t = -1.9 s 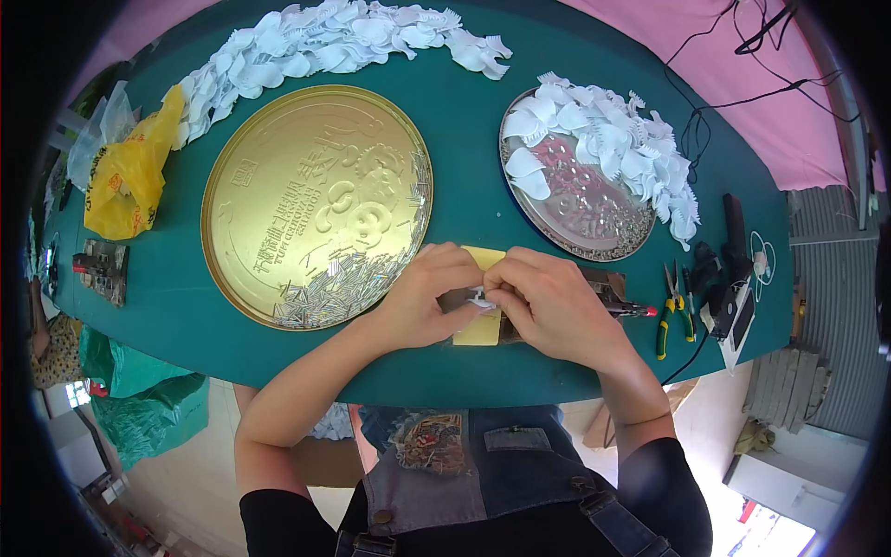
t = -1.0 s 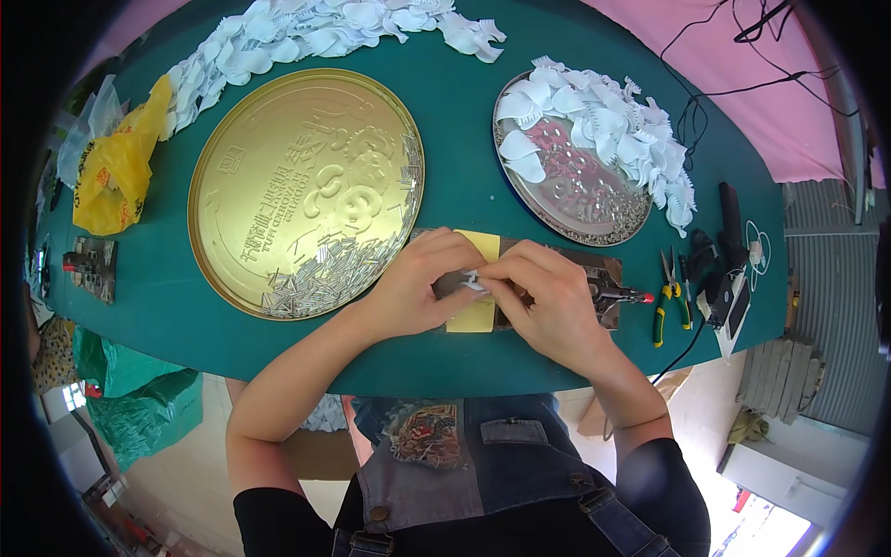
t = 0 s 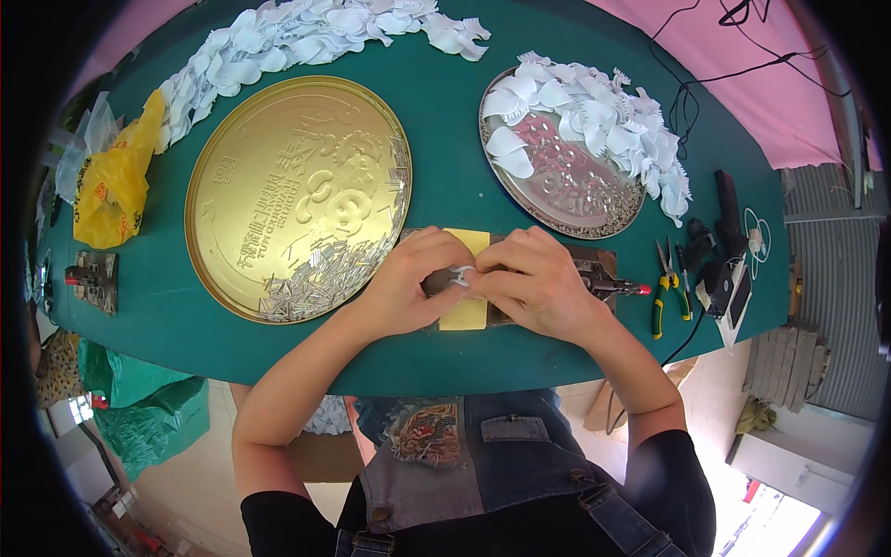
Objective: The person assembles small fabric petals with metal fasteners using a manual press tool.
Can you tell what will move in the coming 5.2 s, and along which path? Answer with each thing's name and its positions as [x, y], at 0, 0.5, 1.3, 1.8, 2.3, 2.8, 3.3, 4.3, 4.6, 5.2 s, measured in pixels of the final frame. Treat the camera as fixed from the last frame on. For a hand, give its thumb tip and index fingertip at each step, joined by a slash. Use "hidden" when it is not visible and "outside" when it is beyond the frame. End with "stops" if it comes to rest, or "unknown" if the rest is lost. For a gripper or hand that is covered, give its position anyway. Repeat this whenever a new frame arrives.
red-handled press lever: [639, 290] [639, 290] [675, 292] [639, 289] stops
white toothed petal: hidden hidden hidden hidden hidden hidden hidden [418, 107] [454, 246] [473, 264]
white toothed petal: [517, 162] [517, 162] [517, 162] [517, 162] [517, 162] [517, 162] [517, 162] [517, 162] [507, 158] [519, 216]
left hand: [460, 290]/[466, 270] [463, 291]/[469, 271] [468, 288]/[470, 272] [460, 288]/[463, 270] [464, 272]/[457, 258] [233, 395]/[208, 378] [316, 74]/[325, 55] [389, 99]/[392, 94] [450, 246]/[447, 242] [465, 269]/[467, 259]
right hand: [481, 291]/[477, 285] [480, 295]/[474, 287] [693, 244]/[668, 263] [636, 261]/[629, 242] [626, 247]/[625, 219] [603, 229]/[598, 196] [606, 217]/[600, 175] [529, 193]/[526, 169] [517, 170]/[508, 157] [537, 217]/[533, 195]

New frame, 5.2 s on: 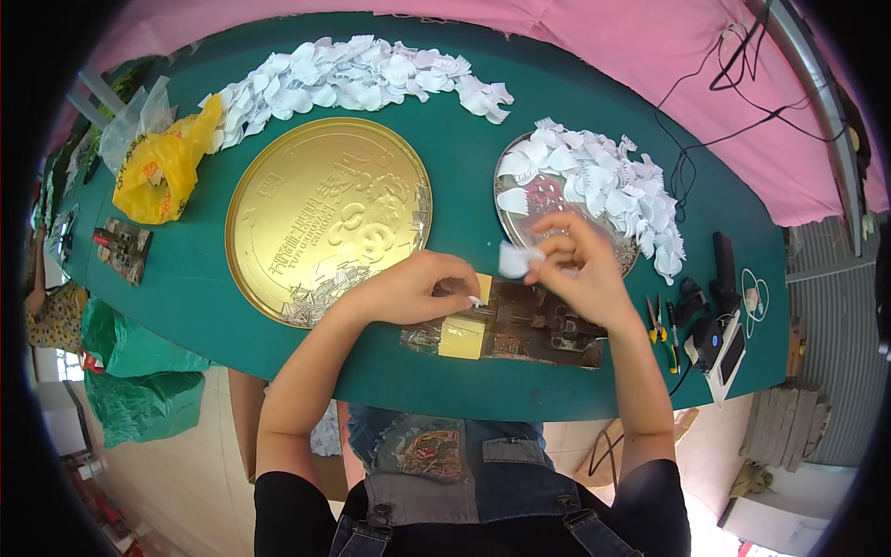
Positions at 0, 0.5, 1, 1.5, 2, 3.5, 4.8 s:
white toothed petal: [475, 301] [472, 300] [480, 305] [470, 292] [484, 298] [494, 268] [479, 303]
white toothed petal: [517, 260] [478, 326] [466, 327] [515, 304] [504, 301] [501, 274] [472, 313]
left hand: [467, 304]/[470, 296] [470, 332]/[498, 298] [473, 303]/[480, 298] [474, 267]/[483, 252] [480, 309]/[477, 292] [477, 337]/[479, 320] [474, 323]/[473, 300]
right hand: [533, 264]/[532, 245] [489, 332]/[482, 317] [479, 329]/[478, 317] [513, 305]/[507, 290] [496, 299]/[495, 287] [510, 283]/[519, 272] [418, 247]/[420, 240]

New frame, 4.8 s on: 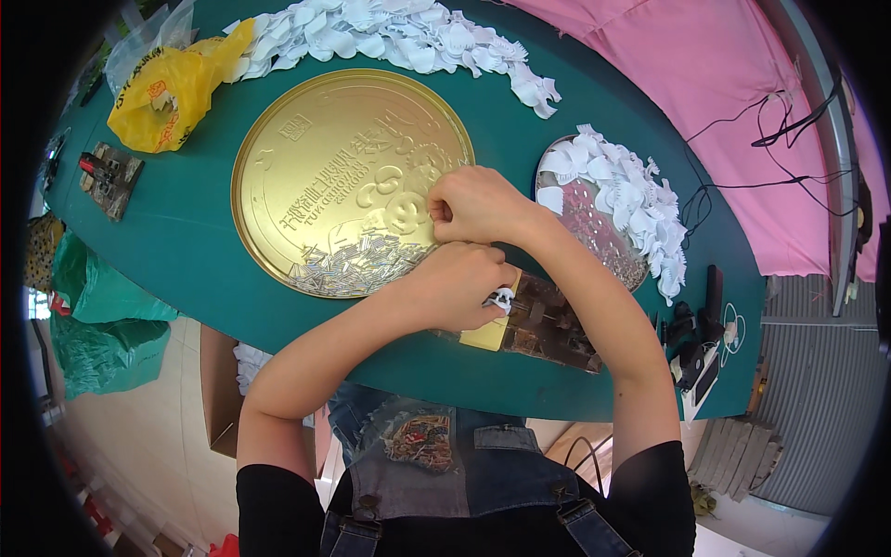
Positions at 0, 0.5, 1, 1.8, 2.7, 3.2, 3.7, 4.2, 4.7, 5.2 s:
white toothed petal: [500, 304] [498, 304] [498, 303] [492, 305] [496, 304] [496, 303] [497, 306] [496, 307] [490, 310] [481, 319]
small metal spring: hidden hidden hidden [586, 244] [523, 282] [509, 292] [501, 295] [500, 300] hidden hidden
left hand: [495, 314]/[496, 290] [491, 315]/[492, 291] [493, 315]/[491, 291] [486, 314]/[490, 292] [492, 315]/[497, 291] [491, 315]/[497, 287] [491, 313]/[494, 290] [492, 318]/[493, 294] [487, 317]/[492, 292] [474, 321]/[492, 293]
right hand: [447, 226]/[449, 219] [524, 311]/[531, 303] [524, 308]/[525, 301] [582, 253]/[586, 251] [532, 286]/[526, 279] [517, 296]/[511, 287] [512, 300]/[509, 291] [509, 311]/[507, 301] [503, 324]/[507, 315] [494, 336]/[500, 332]

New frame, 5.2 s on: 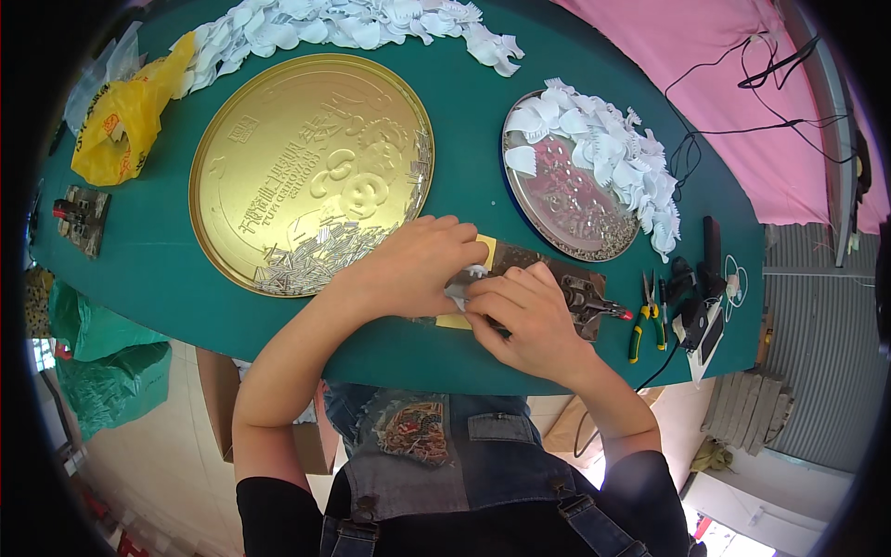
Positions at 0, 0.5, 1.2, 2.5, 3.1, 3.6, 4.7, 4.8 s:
white toothed petal: [458, 298] [466, 285] stops
left hand: [451, 300]/[466, 269] [463, 294]/[472, 265] [470, 295]/[471, 262] [458, 287]/[464, 267] [466, 291]/[464, 271] [462, 292]/[461, 264] stops
right hand: [473, 315]/[477, 311] [486, 289]/[482, 270] [486, 279]/[482, 261] [484, 296]/[474, 281] [498, 278]/[497, 266] [486, 273]/[488, 264] [501, 232]/[494, 222] [509, 247]/[496, 228]

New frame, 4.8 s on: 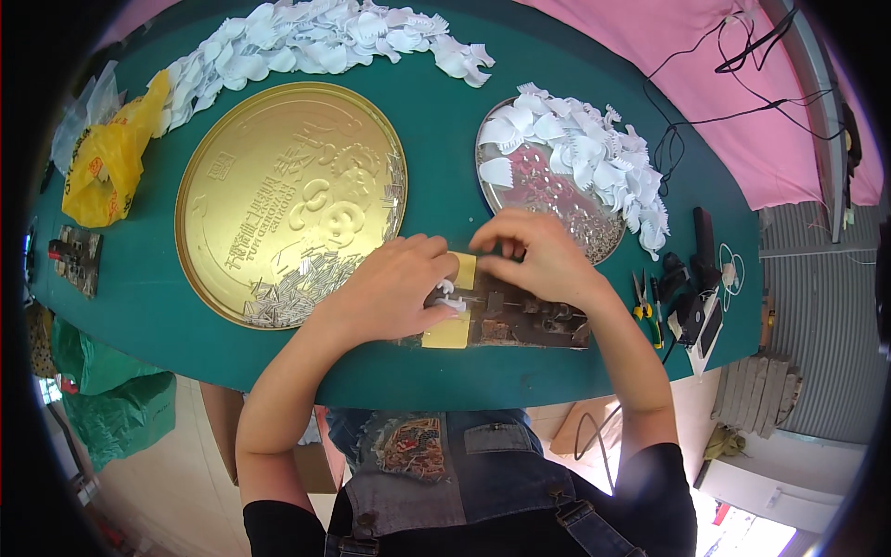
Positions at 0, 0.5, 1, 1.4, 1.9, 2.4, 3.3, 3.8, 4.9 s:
white toothed petal: [445, 287] [442, 295] [439, 293] [438, 289] [455, 275] [440, 274] [441, 268] [463, 267] [451, 290]
left hand: [447, 316]/[441, 285] [446, 315]/[440, 273] [450, 321]/[433, 276] [447, 319]/[428, 273] [447, 319]/[430, 266] [446, 315]/[443, 249] [447, 309]/[443, 243] [453, 312]/[443, 247] [444, 314]/[442, 286]
right hand: [491, 263]/[477, 244] [459, 287]/[455, 269] [462, 285]/[448, 271] [447, 283]/[441, 274] [457, 273]/[434, 256] [447, 275]/[426, 257] [454, 274]/[459, 252] [458, 276]/[460, 268] [480, 206]/[478, 195]

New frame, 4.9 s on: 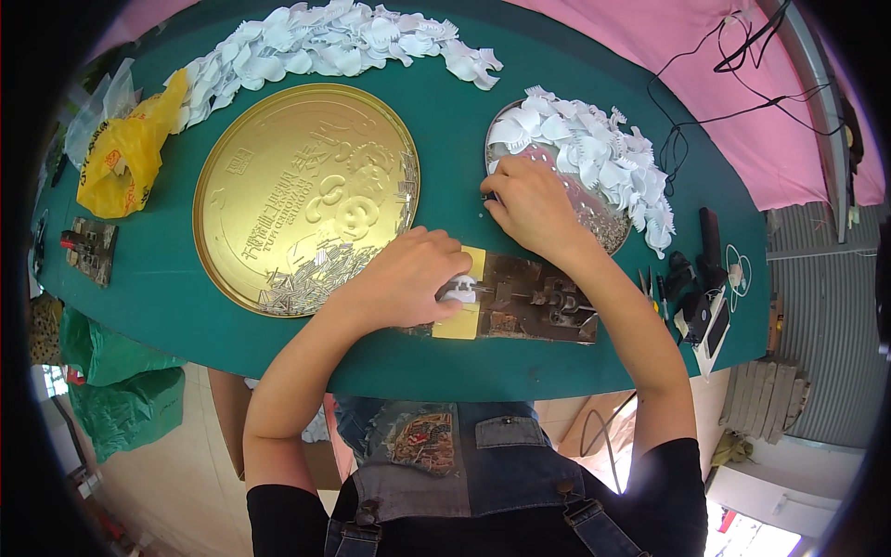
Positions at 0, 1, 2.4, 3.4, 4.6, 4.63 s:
red-handled press lever: hidden [616, 312] [616, 312] [627, 316] [649, 303] [655, 303]
right hand: [489, 203]/[487, 193] [477, 283]/[479, 279] [481, 304]/[475, 287] [636, 289]/[642, 315] [605, 296]/[611, 269] [613, 292]/[618, 268]

